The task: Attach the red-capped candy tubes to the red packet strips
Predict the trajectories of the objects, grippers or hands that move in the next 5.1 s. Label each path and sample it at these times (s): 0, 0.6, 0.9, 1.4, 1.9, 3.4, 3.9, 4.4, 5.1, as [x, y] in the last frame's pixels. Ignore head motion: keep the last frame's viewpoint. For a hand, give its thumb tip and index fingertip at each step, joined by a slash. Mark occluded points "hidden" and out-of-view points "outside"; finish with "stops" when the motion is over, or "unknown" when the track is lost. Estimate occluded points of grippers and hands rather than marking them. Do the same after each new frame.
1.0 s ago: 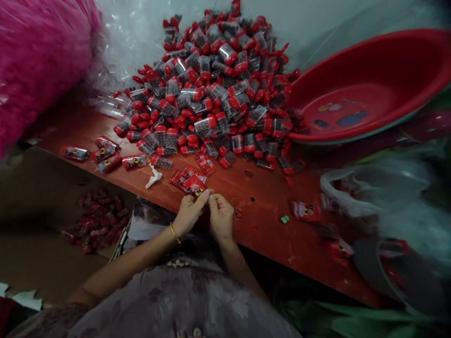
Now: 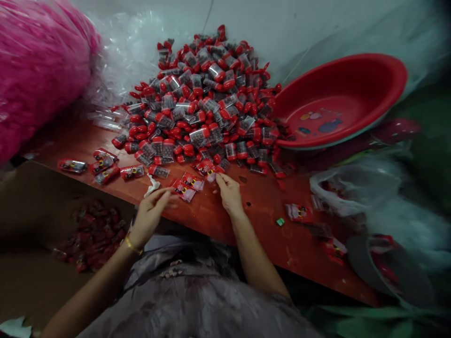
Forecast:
red-capped candy tube: [223, 166] [223, 166] [223, 166] [222, 166] [222, 181] [214, 192] [212, 192] [206, 193] [198, 196]
red printed packet sleeve: [211, 172] [204, 182] [204, 184] [197, 175] [198, 181] [204, 180] [199, 175] [197, 183] [193, 190]
left hand: [171, 192]/[173, 188] [207, 183]/[206, 184] [211, 182]/[208, 185] [198, 173]/[194, 178] [198, 176]/[195, 183] [214, 183]/[211, 184] [213, 181]/[211, 183] [215, 185]/[214, 186] [212, 193]/[211, 195]
right hand: [215, 175]/[211, 176] [214, 185]/[208, 188] [212, 183]/[206, 191] [224, 172]/[219, 163] [221, 188]/[222, 179] [211, 196]/[215, 185] [205, 199]/[211, 187] [206, 201]/[205, 199] [196, 202]/[201, 208]

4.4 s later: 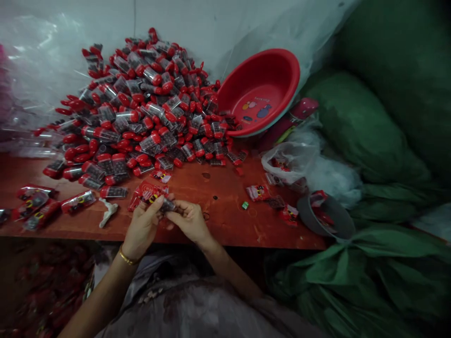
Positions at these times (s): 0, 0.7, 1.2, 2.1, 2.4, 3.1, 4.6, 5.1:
red-capped candy tube: [164, 204] [160, 207] [149, 209] [68, 301] [38, 335] stops
red printed packet sleeve: [153, 196] [155, 203] [146, 207] [69, 298] [38, 335] stops
red-capped candy tube: hidden hidden hidden hidden [188, 188] [199, 194] [201, 192] [201, 202]
left hand: [166, 195]/[169, 195] [167, 203]/[170, 204] [151, 212]/[152, 213] unknown
right hand: [163, 214]/[163, 211] [157, 215]/[165, 220] [149, 217]/[150, 207] [194, 162]/[201, 151] [186, 185]/[195, 170] [160, 201]/[156, 194] [212, 194]/[197, 185] [201, 208]/[202, 199]

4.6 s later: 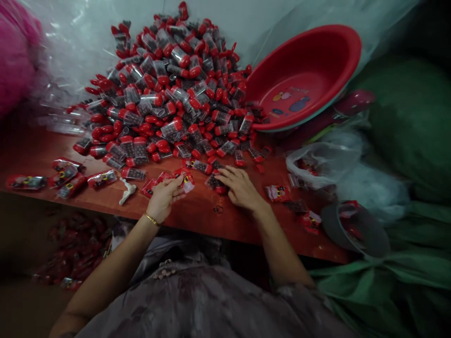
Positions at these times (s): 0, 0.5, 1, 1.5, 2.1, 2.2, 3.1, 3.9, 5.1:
red-capped candy tube: [217, 184] [217, 195] [199, 205] [201, 206] [202, 206] [201, 206] [193, 197] [143, 199] hidden
red printed packet sleeve: [185, 181] [185, 185] [182, 188] [183, 189] [186, 192] [185, 192] [181, 183] [138, 198] hidden
left hand: [185, 175]/[181, 182] [186, 179]/[183, 185] [183, 180]/[181, 187] [184, 180]/[182, 188] [185, 183]/[184, 192] [185, 184]/[182, 197] [189, 186]/[186, 185] [147, 203]/[149, 202] [174, 178]/[172, 180]
right hand: [228, 188]/[214, 177] [216, 200]/[218, 192] [201, 208]/[200, 199] [204, 210]/[203, 201] [203, 209]/[203, 200] [202, 209]/[203, 201] [189, 201]/[195, 190] [177, 195]/[179, 198] [180, 180]/[178, 183]

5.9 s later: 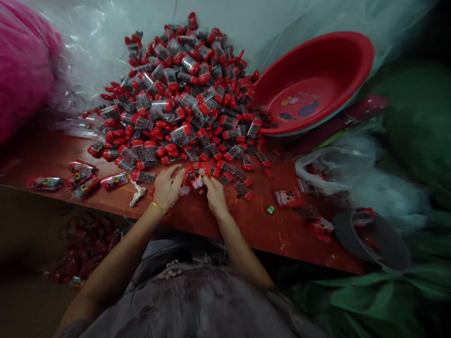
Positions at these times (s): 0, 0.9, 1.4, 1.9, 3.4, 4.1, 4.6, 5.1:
red-capped candy tube: [225, 178] [225, 178] [226, 179] [216, 195] [205, 203] [200, 199] [165, 203] hidden
red printed packet sleeve: [198, 177] [200, 174] [195, 180] [187, 185] [189, 188] [190, 190] [160, 199] hidden
red-capped candy tube: [242, 190] [242, 190] [242, 190] [242, 190] [242, 190] [242, 190] [242, 190] [221, 192]
left hand: [183, 170]/[184, 167] [190, 169]/[190, 169] [198, 177]/[192, 183] [186, 177]/[184, 183] [198, 195]/[191, 187] [199, 196]/[199, 200] [166, 203]/[169, 207] [133, 206]/[136, 200]
right hand: [203, 175]/[199, 183] [207, 178]/[202, 185] [219, 178]/[227, 185] [223, 199]/[222, 196] [208, 206]/[207, 202] [203, 205]/[201, 201] [195, 198]/[199, 197] [227, 196]/[220, 183]

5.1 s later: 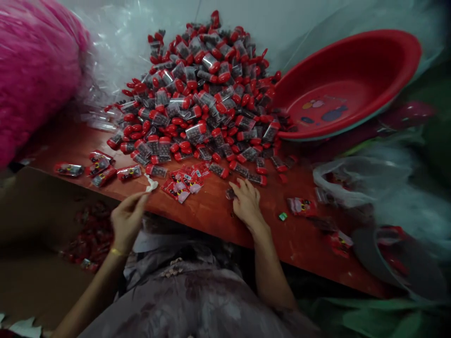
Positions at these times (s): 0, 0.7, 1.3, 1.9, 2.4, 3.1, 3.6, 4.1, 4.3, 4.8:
red-capped candy tube: [232, 192] [223, 180] [225, 187] [225, 187] [225, 187] [229, 185] [232, 189] [227, 197] [220, 214] [216, 209]
red printed packet sleeve: hidden hidden [186, 177] [200, 193] [205, 192] [200, 186] [195, 186] [196, 185] [199, 186] [203, 192]
left hand: [146, 197]/[149, 192] [202, 172]/[204, 167] [198, 176]/[197, 179] [203, 195]/[200, 198] [210, 193]/[205, 194] [202, 183]/[196, 188] [198, 183]/[193, 189] [197, 179]/[196, 186] [199, 181]/[199, 187] [206, 188]/[204, 191]
right hand: [237, 197]/[231, 183] [214, 180]/[212, 173] [214, 188]/[208, 179] [209, 193]/[205, 194] [212, 193]/[209, 199] [223, 186]/[233, 190] [230, 195]/[239, 187] [230, 203]/[224, 199] [229, 208]/[219, 210] [226, 207]/[217, 209]

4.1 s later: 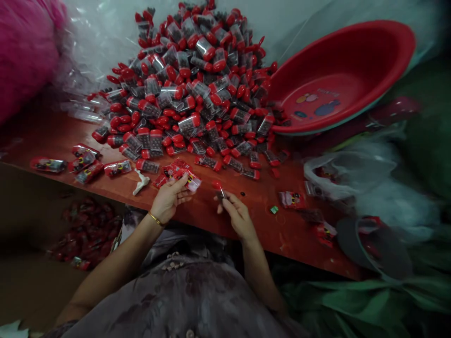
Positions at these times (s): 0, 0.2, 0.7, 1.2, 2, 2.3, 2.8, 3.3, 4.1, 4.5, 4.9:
red-capped candy tube: [221, 192] [214, 210] [209, 205] [209, 202] [198, 194] [192, 192] [78, 209] hidden hidden hidden hidden
red printed packet sleeve: [190, 180] [193, 182] [196, 188] [197, 187] [191, 185] [189, 189] [76, 211] hidden hidden hidden hidden
red-capped candy tube: [210, 162] [210, 162] [210, 162] [210, 162] [210, 162] [210, 162] [204, 165] [209, 182] [211, 184] [220, 184] [228, 185]
red printed packet sleeve: hidden hidden hidden hidden hidden hidden hidden hidden hidden [202, 183] [202, 193]
left hand: [190, 174]/[189, 182] [193, 177]/[192, 183] [200, 184]/[197, 186] [205, 194]/[199, 187] [202, 189]/[199, 196] [203, 195]/[199, 197] [84, 212]/[92, 205] [196, 192]/[199, 180] [202, 183]/[203, 181] [203, 182]/[203, 185] [208, 193]/[203, 200]
right hand: [224, 199]/[217, 194] [223, 204]/[213, 205] [220, 203]/[210, 204] [218, 201]/[210, 201] [207, 197]/[200, 198] [199, 202]/[201, 201] [214, 176]/[211, 164] [216, 188]/[211, 176] [213, 186]/[206, 182] [220, 192]/[213, 179] [211, 193]/[207, 205]

